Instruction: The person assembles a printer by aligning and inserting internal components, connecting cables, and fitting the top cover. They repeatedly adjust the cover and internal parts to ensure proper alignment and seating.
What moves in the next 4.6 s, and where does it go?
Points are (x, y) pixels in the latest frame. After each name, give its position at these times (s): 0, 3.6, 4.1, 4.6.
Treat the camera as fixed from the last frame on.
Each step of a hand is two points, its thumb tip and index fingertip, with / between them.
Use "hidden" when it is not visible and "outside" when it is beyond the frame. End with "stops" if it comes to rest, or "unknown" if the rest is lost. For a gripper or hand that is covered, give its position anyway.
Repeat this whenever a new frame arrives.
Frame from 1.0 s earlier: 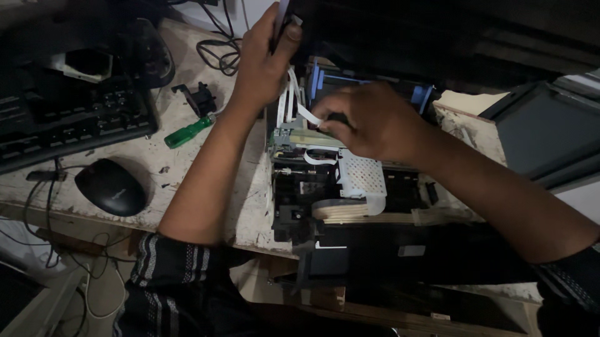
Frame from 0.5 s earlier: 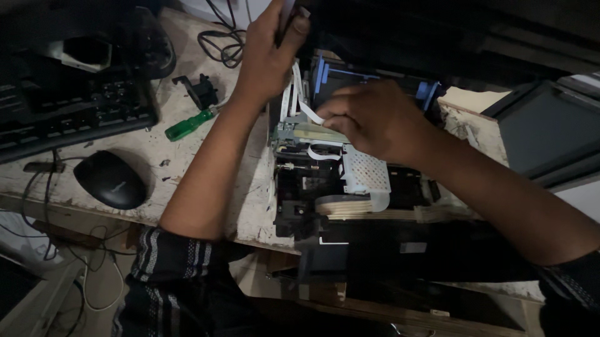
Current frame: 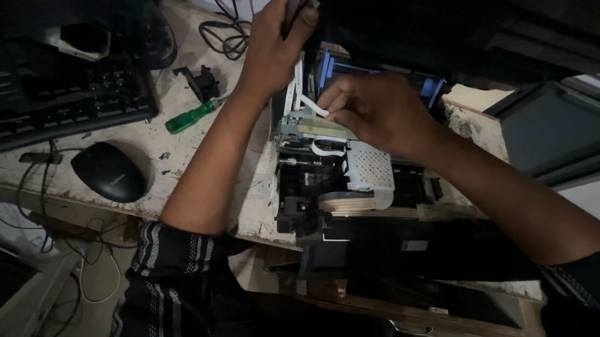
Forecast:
black printer top cover (scanner unit): (450, 32) (437, 56) hidden hidden
left hand: (317, 10)/(308, 4) (304, 29)/(301, 32) unknown
right hand: (331, 118)/(328, 108) (322, 125)/(320, 109) (327, 123)/(321, 112) (327, 127)/(329, 121)

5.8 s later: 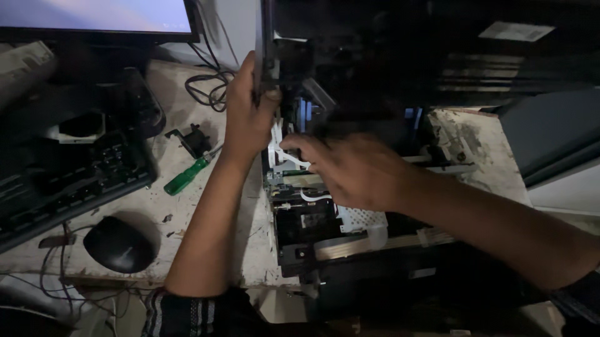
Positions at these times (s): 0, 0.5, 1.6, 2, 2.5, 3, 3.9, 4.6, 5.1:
white flat ribbon cable: (292, 159) (290, 161) (289, 161) (289, 162) (288, 162) (289, 162) (286, 162) (278, 159) (274, 160)
left hand: (281, 86)/(277, 68) (277, 93)/(280, 70) (277, 94)/(281, 60) (277, 92)/(279, 62) (276, 92)/(281, 73) (278, 93)/(283, 67) (276, 91)/(282, 63) (274, 93)/(278, 71) (272, 91)/(274, 87)
right hand: (322, 176)/(291, 136) (318, 171)/(287, 135) (329, 175)/(292, 134) (327, 168)/(289, 131) (329, 173)/(283, 135) (321, 173)/(291, 138) (323, 181)/(288, 148) (329, 185)/(325, 176) (327, 186)/(332, 184)

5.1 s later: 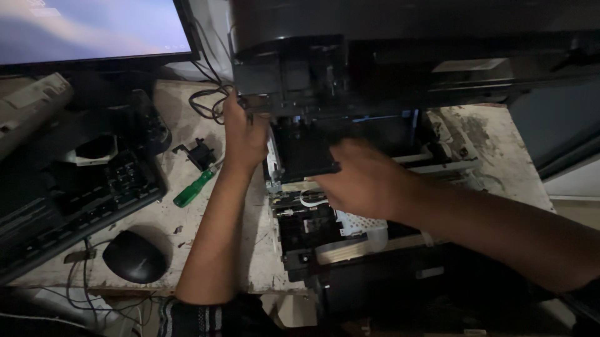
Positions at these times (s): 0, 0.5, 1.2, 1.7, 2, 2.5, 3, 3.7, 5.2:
black printer top cover (scanner unit): (412, 54) (411, 56) (412, 57) (413, 57) (414, 57) (436, 39) (440, 44) (439, 40) (426, 57)
white flat ribbon cable: (276, 167) (277, 167) (278, 168) (278, 167) (280, 168) (287, 161) (288, 161) (286, 164) (286, 167)
left hand: (266, 101)/(271, 96) (266, 102)/(271, 104) (267, 103)/(275, 89) (266, 103)/(274, 81) (267, 104)/(275, 79) (269, 103)/(270, 69) (269, 104)/(271, 68) (269, 105)/(270, 72) (269, 107)/(272, 78)
right hand: (329, 189)/(334, 187) (326, 184)/(327, 180) (326, 180)/(325, 179) (328, 184)/(309, 165) (332, 181)/(296, 151) (324, 182)/(281, 144) (319, 171)/(287, 147) (323, 182)/(281, 145) (308, 175)/(295, 156)

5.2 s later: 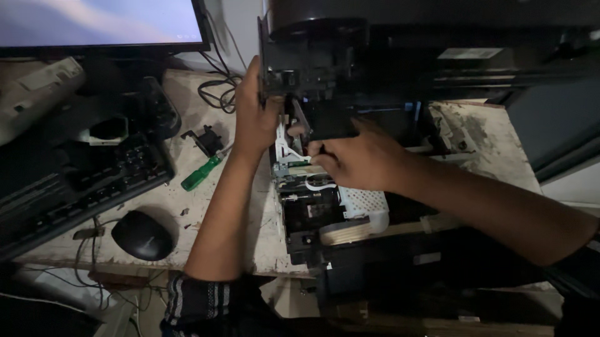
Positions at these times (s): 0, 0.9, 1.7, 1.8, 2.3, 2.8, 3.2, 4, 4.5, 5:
black printer top cover (scanner unit): (431, 49) (437, 46) (425, 39) (413, 39) (373, 54) (367, 65) (365, 66) (363, 66) (390, 115) (396, 145)
left hand: (282, 90)/(283, 67) (272, 85)/(270, 72) (266, 90)/(265, 66) (259, 88)/(259, 63) (240, 81)/(249, 77) (247, 91)/(248, 65) (239, 83)/(237, 75) (247, 86)/(253, 81) (275, 84)/(278, 71) (288, 107)/(279, 78)
right hand: (314, 161)/(302, 142) (323, 166)/(287, 131) unknown

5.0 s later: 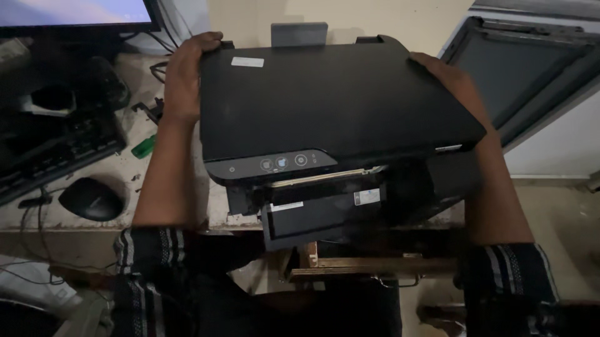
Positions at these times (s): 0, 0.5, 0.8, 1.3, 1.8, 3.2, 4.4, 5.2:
black printer top cover (scanner unit): (333, 105) (324, 107) (328, 106) (318, 123) (303, 120) (328, 121) stops
black power cable: (159, 71) (159, 71) (159, 71) (159, 71) (159, 71) (172, 72) stops
left hand: (227, 72)/(216, 44) (232, 79)/(216, 45) (224, 80)/(209, 42) (194, 79)/(212, 68) (172, 75)/(184, 68) (221, 69)/(226, 79) (228, 61)/(221, 77) (226, 66)/(223, 82)
right hand: (419, 89)/(415, 55) (375, 188)/(389, 149) (350, 170)/(366, 138) (352, 171)/(364, 143) (357, 166)/(384, 133) (350, 174)/(378, 138) stops

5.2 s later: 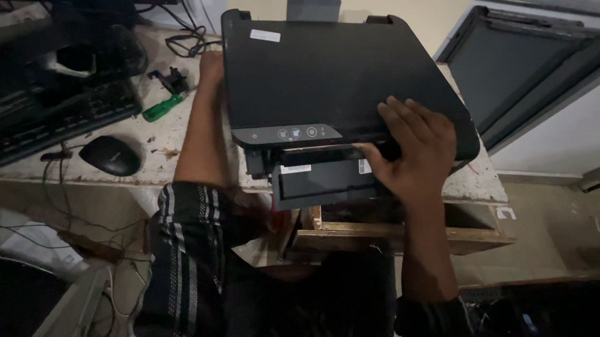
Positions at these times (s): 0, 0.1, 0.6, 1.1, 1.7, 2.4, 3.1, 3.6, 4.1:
black printer top cover (scanner unit): (336, 80) (336, 80) (335, 79) (340, 79) (339, 80) (349, 79) stops
left hand: (238, 43)/(233, 60) (239, 43)/(235, 60) (244, 43)/(243, 54) (242, 42)/(247, 48) (243, 42)/(242, 50) (245, 53)/(244, 54) (221, 49)/(229, 60) (216, 60)/(225, 78) (212, 57)/(224, 78)
right hand: (355, 140)/(384, 107) (356, 141)/(385, 108) (354, 143)/(381, 108) (353, 142)/(380, 107) (351, 146)/(380, 114) (266, 177)/(280, 180) (250, 149)/(270, 163) (278, 172)/(298, 180) (271, 140)/(274, 121)

